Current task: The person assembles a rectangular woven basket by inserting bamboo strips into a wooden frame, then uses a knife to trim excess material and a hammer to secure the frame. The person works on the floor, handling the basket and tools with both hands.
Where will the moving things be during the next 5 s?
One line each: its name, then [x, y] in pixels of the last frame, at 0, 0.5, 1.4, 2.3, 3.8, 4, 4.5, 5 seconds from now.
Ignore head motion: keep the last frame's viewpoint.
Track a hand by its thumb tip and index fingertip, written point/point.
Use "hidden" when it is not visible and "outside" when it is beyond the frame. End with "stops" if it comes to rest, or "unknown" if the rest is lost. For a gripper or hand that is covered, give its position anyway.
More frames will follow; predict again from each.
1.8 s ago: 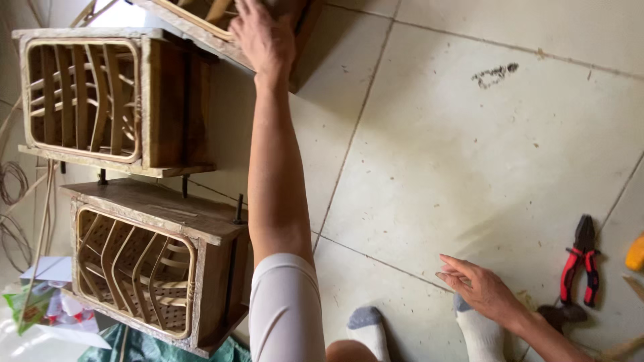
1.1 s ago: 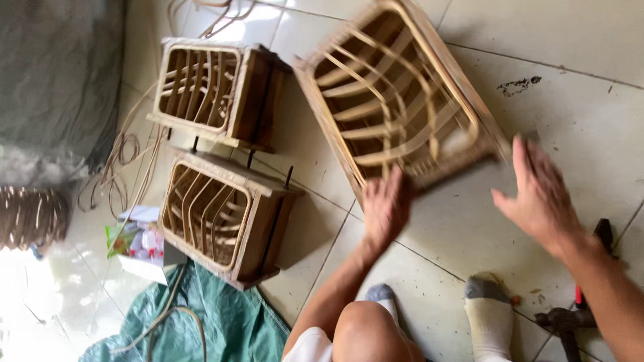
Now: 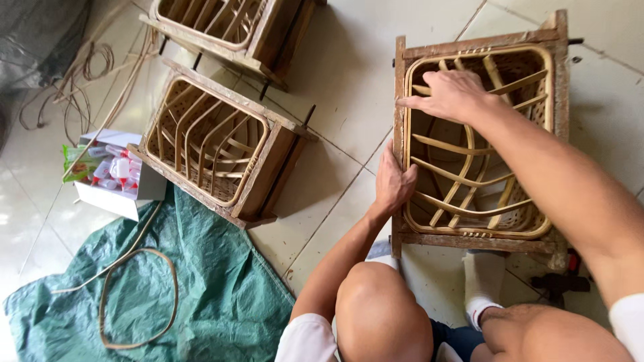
wooden mold frame with woven basket: [480, 146] [480, 135] [482, 131] [470, 133] [480, 138] [480, 137] [481, 138] [472, 140]
bunch of short bamboo strips: [503, 90] [489, 104] [483, 141] outside hidden hidden hidden hidden
short curved bamboo strip: [473, 183] [473, 183] [473, 183] [516, 154] hidden hidden hidden hidden
short curved bamboo strip: [475, 213] [475, 213] [475, 213] [475, 213] [479, 197] [481, 201] [505, 217] hidden
left hand: [415, 163]/[390, 136] [413, 160]/[392, 132] [420, 152]/[401, 133] [406, 150]/[399, 145] [413, 140]/[402, 138] [418, 137]/[406, 135] [414, 140]/[402, 139] [417, 114]/[391, 113]
right hand: [403, 105]/[435, 97] [407, 116]/[440, 115] [400, 146]/[394, 138] [411, 168]/[422, 170] [405, 184]/[414, 187] [410, 184]/[420, 189] [409, 195]/[428, 195] [585, 174]/[593, 159]

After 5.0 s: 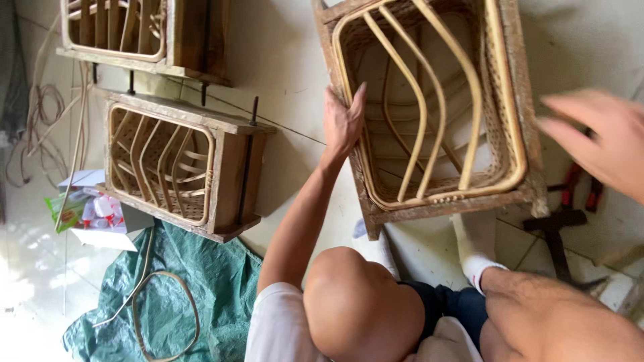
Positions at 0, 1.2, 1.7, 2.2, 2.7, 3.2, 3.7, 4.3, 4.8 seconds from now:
wooden mold frame with woven basket: [431, 101] [431, 85] [431, 96] [432, 105] [434, 89] [434, 84] [428, 83] [416, 97] [427, 102]
bundle of curved bamboo strips: [418, 126] [418, 126] [418, 126] [418, 126] [418, 126] [431, 96] [418, 92] [367, 63] [337, 100]
bunch of three long bamboo strips: [441, 101] [441, 88] [427, 102] outside hidden hidden hidden hidden hidden
left hand: [365, 89]/[341, 94] [360, 88]/[334, 81] [363, 93]/[339, 86] [365, 91]/[341, 87] [365, 81]/[338, 78] [363, 82]/[334, 70] [362, 74]/[327, 68] [413, 99]/[414, 80] [372, 122]/[346, 117]
right hand: [548, 121]/[557, 100] [396, 25]/[416, 40] [383, 49]/[394, 36] [603, 103]/[619, 90] [535, 96]/[533, 79] [414, 61]/[422, 35] [396, 63]/[404, 42] [395, 17]/[397, 30] [416, 92]/[419, 94]

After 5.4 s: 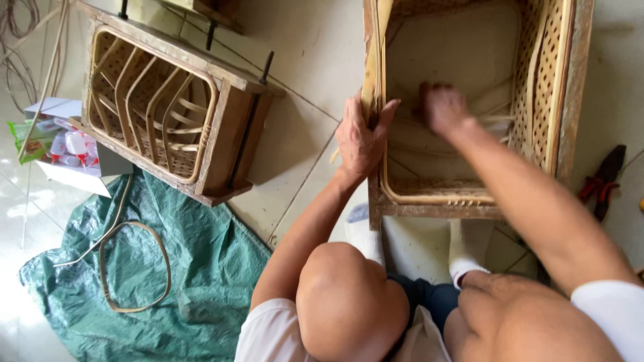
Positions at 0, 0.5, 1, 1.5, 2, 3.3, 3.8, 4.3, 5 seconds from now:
wooden mold frame with woven basket: [473, 96] [468, 103] [468, 104] [470, 99] [472, 92] [454, 102] [463, 93] [470, 87] [471, 89]
long bamboo strip bent into a hoop: [533, 70] [533, 70] [533, 70] [533, 70] [533, 70] [533, 70] [533, 70] [533, 70] [524, 80]
bundle of curved bamboo strips: [374, 70] [369, 78] [367, 79] [373, 75] [371, 67] [321, 100] [319, 32] hidden hidden
left hand: [395, 101]/[367, 87] [390, 102]/[363, 84] [390, 104]/[365, 91] [392, 106]/[366, 95] [393, 110]/[364, 95] [368, 157]/[370, 148] [344, 64]/[340, 63] unknown
right hand: [427, 99]/[425, 89] [429, 94]/[426, 96] [429, 121]/[434, 115] [413, 153]/[425, 136] [416, 155]/[423, 139] [459, 128]/[495, 66] [513, 177]/[567, 139] [514, 170]/[554, 138] [385, 80]/[381, 96]

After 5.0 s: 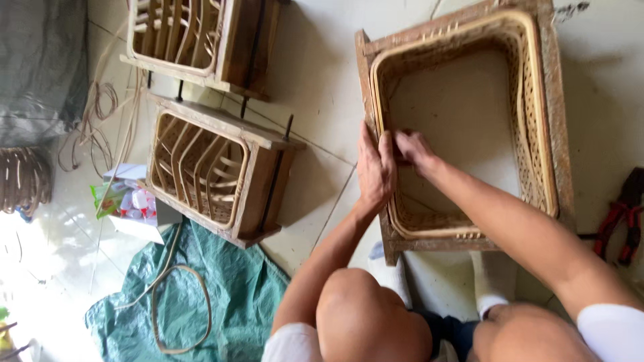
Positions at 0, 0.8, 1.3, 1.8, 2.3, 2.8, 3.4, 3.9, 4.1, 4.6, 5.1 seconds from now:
wooden mold frame with woven basket: [463, 131] [467, 130] [469, 154] [491, 148] [491, 148] [485, 134] [458, 130] [448, 136] [463, 140] [466, 137] [472, 140]
dark metal socket wrench: hidden hidden hidden outside outside outside [599, 232] [573, 240] [574, 246] [573, 250] [577, 257]
long bamboo strip bent into a hoop: [521, 116] [478, 145] [470, 282] hidden hidden hidden hidden hidden hidden hidden hidden
left hand: [384, 134]/[361, 119] [387, 139]/[365, 117] [386, 167]/[406, 175] outside [407, 233]/[416, 199] [414, 246]/[395, 210] [407, 259]/[395, 232] [405, 261]/[397, 243] [407, 265]/[399, 243] [412, 271]/[404, 242] [410, 270]/[404, 233]
right hand: [392, 124]/[391, 137] [465, 142]/[438, 191] outside/[599, 165] [570, 318]/[579, 300] outside outside [577, 242]/[567, 229] [543, 254]/[552, 245] [554, 257]/[562, 243] [555, 257]/[562, 247] [563, 256]/[566, 245]

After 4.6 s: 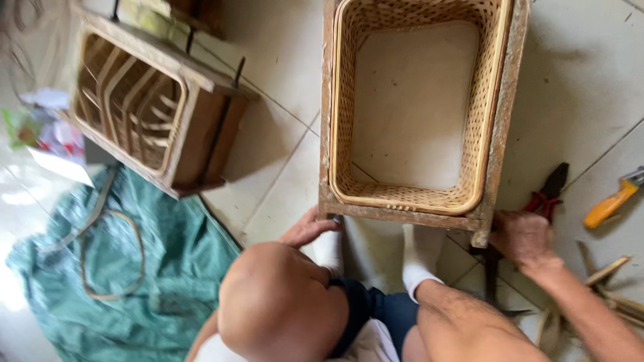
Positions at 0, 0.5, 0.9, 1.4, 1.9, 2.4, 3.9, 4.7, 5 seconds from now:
wooden mold frame with woven basket: [418, 101] [423, 104] [406, 107] [403, 102] [407, 102] [423, 101] [415, 114] [403, 86] [403, 93]
dark metal socket wrench: [500, 223] [503, 230] [595, 96] outside outside outside outside [538, 223] [498, 211]
left hand: [344, 230]/[346, 203] [340, 228]/[345, 194] [312, 35]/[308, 52] outside outside outside outside/[347, 1] [330, 130]/[325, 148] [331, 196]/[335, 200]
right hand: [488, 230]/[497, 222] [495, 231]/[500, 221] [580, 119]/[588, 99] outside outside [522, 3]/[541, 3] outside [528, 234]/[532, 217] [492, 228]/[485, 215]

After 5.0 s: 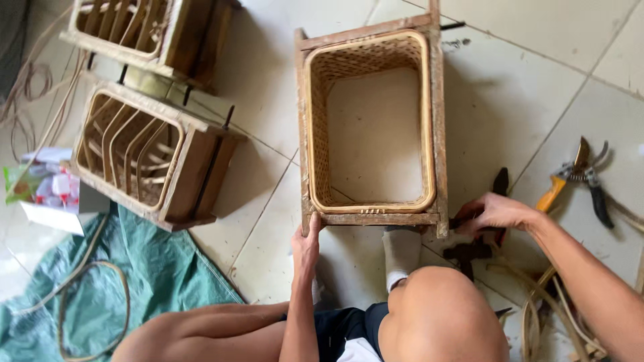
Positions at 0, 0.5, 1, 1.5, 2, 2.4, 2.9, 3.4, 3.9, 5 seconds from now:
wooden mold frame with woven basket: [369, 123] [366, 135] [371, 131] [361, 140] [360, 140] [356, 146] [362, 146] [375, 134] [378, 130] [382, 131]
dark metal socket wrench: [465, 217] [457, 222] [463, 227] [456, 214] [455, 222] [483, 160] stops
left hand: [315, 217]/[319, 223] [310, 223]/[317, 226] [312, 223]/[315, 220] [306, 227]/[314, 225] [304, 228]/[314, 228] [294, 222]/[277, 212] [298, 90]/[294, 93] [311, 37]/[314, 59] [310, 35]/[317, 59] [312, 36]/[320, 56]
right hand: [463, 234]/[456, 224] [452, 232]/[455, 216] [465, 231]/[465, 221] [467, 225]/[464, 220] [469, 230]/[466, 221] [482, 169]/[489, 160] [469, 124]/[481, 92] [467, 45]/[460, 47] [472, 25]/[457, 18] [467, 24]/[457, 19]

